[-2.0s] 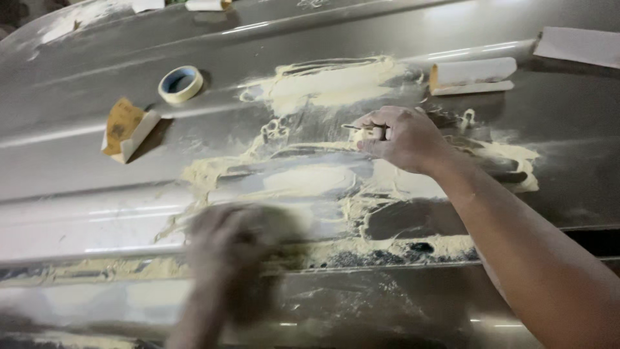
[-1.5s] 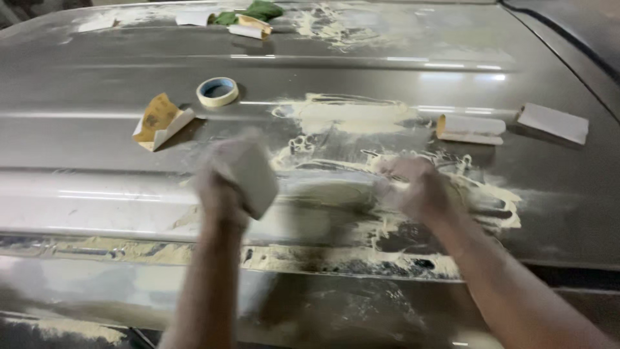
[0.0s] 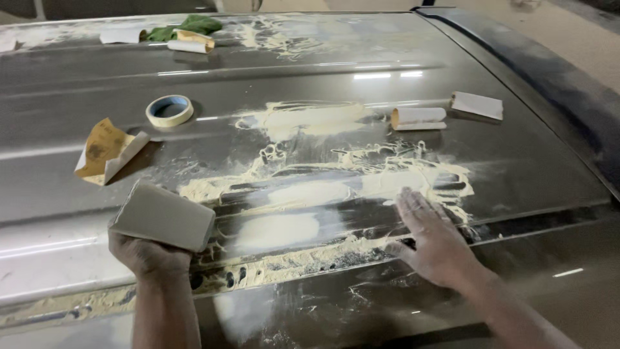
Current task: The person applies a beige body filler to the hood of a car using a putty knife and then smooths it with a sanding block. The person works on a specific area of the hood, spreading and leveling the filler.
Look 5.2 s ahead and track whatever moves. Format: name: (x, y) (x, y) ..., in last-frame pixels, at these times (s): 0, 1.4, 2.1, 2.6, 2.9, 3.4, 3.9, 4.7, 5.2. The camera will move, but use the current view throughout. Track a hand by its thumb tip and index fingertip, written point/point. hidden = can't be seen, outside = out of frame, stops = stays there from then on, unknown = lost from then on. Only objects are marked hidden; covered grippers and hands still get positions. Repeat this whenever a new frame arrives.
sanding block wrapped in sandpaper: (165, 217) (185, 214) (152, 226) (308, 203) (363, 193) (363, 191) (378, 185) (389, 182) (378, 170)
rolled white and orange sandpaper: (418, 118) (418, 118) (416, 122) (433, 112) (431, 114) (439, 111) stops
left hand: (131, 205)/(147, 190) (152, 203)/(170, 189) (142, 197)/(151, 186) (318, 201)/(319, 194) (401, 183)/(388, 183) (275, 131)/(274, 125) (296, 133)/(294, 133) (324, 140)/(320, 142) (324, 140)/(319, 143)
right hand: (387, 245)/(401, 192) (362, 221)/(380, 177) (402, 157)/(407, 148) (417, 127)/(429, 115) (411, 123)/(422, 113) (349, 215)/(342, 176) (367, 208)/(361, 184) (367, 183)/(373, 179) (363, 168)/(370, 170)

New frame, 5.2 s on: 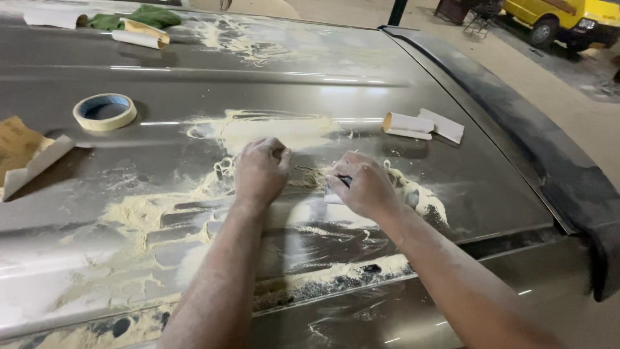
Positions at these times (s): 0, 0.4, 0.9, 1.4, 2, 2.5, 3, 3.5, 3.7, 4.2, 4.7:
sanding block wrapped in sandpaper: (344, 186) (344, 183) (343, 182) (347, 190) (348, 214) (344, 198) (342, 187) (353, 181) (364, 213) (372, 203) (370, 199)
left hand: (289, 151)/(283, 155) (289, 153)/(284, 154) (304, 156)/(299, 158) (305, 163)/(299, 159) (307, 164)/(301, 159) (311, 168)/(306, 161) (313, 172)/(308, 165) (314, 172)/(309, 166) (313, 173)/(310, 166) (313, 174)/(308, 166) (318, 176)/(312, 168)
right hand: (329, 184)/(336, 186) (335, 177)/(343, 182) (331, 177)/(341, 180) (336, 186)/(343, 191) (334, 195)/(340, 198) (331, 191)/(340, 193) (330, 181)/(339, 186) (344, 174)/(348, 179) (354, 194)/(363, 195) (367, 189)/(371, 191) (359, 188)/(367, 189)

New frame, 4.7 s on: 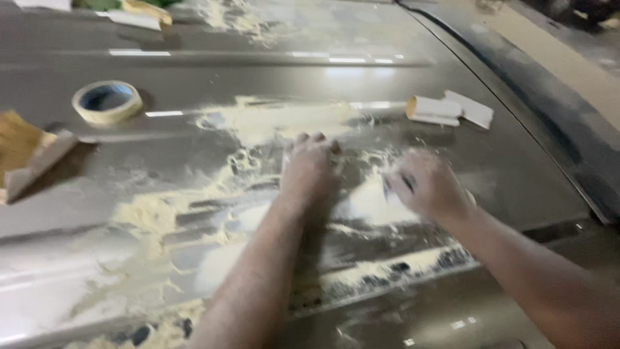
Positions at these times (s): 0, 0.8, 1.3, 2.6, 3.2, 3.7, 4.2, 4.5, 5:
sanding block wrapped in sandpaper: (401, 186) (374, 208) (367, 183) (395, 188) (402, 163) (393, 165) (405, 168) (399, 171) (379, 180)
left hand: (343, 162)/(336, 154) (343, 163)/(339, 153) (338, 159)/(340, 149) (335, 167)/(342, 155) (335, 173)/(342, 157) (336, 169)/(342, 156) (338, 170)/(344, 158) (332, 167)/(342, 157) (334, 164)/(343, 155)
right hand: (388, 174)/(396, 176) (361, 193)/(365, 191) (352, 175)/(361, 183) (386, 178)/(396, 183) (394, 154)/(401, 155) (383, 157)/(392, 160) (398, 163)/(404, 165) (392, 164)/(398, 164) (370, 173)/(375, 172)

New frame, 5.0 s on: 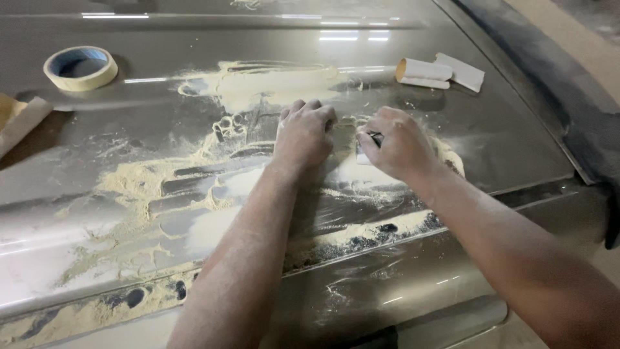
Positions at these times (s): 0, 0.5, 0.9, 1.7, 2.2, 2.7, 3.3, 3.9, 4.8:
sanding block wrapped in sandpaper: (371, 146) (362, 143) (354, 139) (352, 139) (354, 130) (375, 134) (402, 170) (430, 180) (416, 115)
left hand: (325, 132)/(334, 123) (336, 130)/(338, 121) (332, 128)/(337, 118) (333, 125)/(336, 115) (336, 122)/(335, 116) (329, 130)/(333, 119) (331, 126)/(338, 120) (319, 176)/(295, 144) (424, 206)/(386, 154)
right hand: (362, 140)/(367, 139) (354, 139)/(365, 146) (346, 138)/(350, 137) (346, 138)/(353, 137) (346, 122)/(351, 122) (362, 129)/(372, 133) (387, 153)/(399, 154) (414, 179)/(412, 173) (410, 96)/(408, 92)

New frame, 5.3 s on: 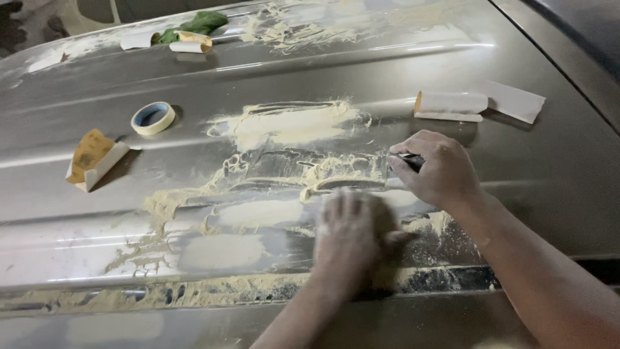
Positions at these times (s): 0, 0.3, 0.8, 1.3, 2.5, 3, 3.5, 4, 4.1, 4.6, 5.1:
sanding block wrapped in sandpaper: (407, 167) (406, 172) (406, 171) (411, 165) (266, 206) (264, 195) (264, 188) (257, 187) (266, 186) (284, 197) (289, 215)
left hand: (398, 238)/(366, 195) (431, 252)/(392, 195) (360, 243)/(313, 191) (384, 253)/(345, 192) (166, 197)/(130, 187) (167, 195)/(134, 183) (169, 192)/(136, 181) stops
right hand: (393, 159)/(396, 153) (390, 177)/(397, 160) (394, 195)/(399, 154) (397, 183)/(409, 147) (256, 207)/(263, 200) (250, 195)/(267, 196) (250, 189)/(254, 182) (250, 187)/(264, 185) (254, 190)/(270, 187) (272, 201)/(278, 191) (276, 210)/(279, 198)

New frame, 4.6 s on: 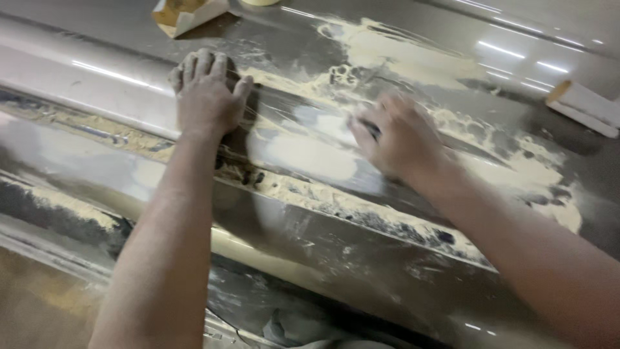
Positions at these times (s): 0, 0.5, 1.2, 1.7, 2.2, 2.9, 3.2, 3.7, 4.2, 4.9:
sanding block wrapped in sandpaper: (368, 130) (372, 148) (391, 114) (409, 120) (423, 139) (363, 115) (342, 133) (339, 120) (377, 125) (358, 103)
left hand: (251, 78)/(220, 49) (250, 76)/(220, 48) (254, 78)/(223, 49) (255, 79)/(223, 50) (259, 77)/(226, 47) (263, 76)/(229, 47) (262, 78)/(230, 48) (262, 77)/(232, 48) (264, 77)/(233, 48) (270, 77)/(239, 46)
right hand: (356, 129)/(362, 122) (363, 138)/(367, 128) (391, 117)/(395, 110) (408, 124)/(411, 117) (418, 141)/(419, 134) (351, 112)/(359, 111) (333, 122)/(339, 111) (336, 122)/(345, 124) (375, 123)/(374, 120) (357, 103)/(362, 98)

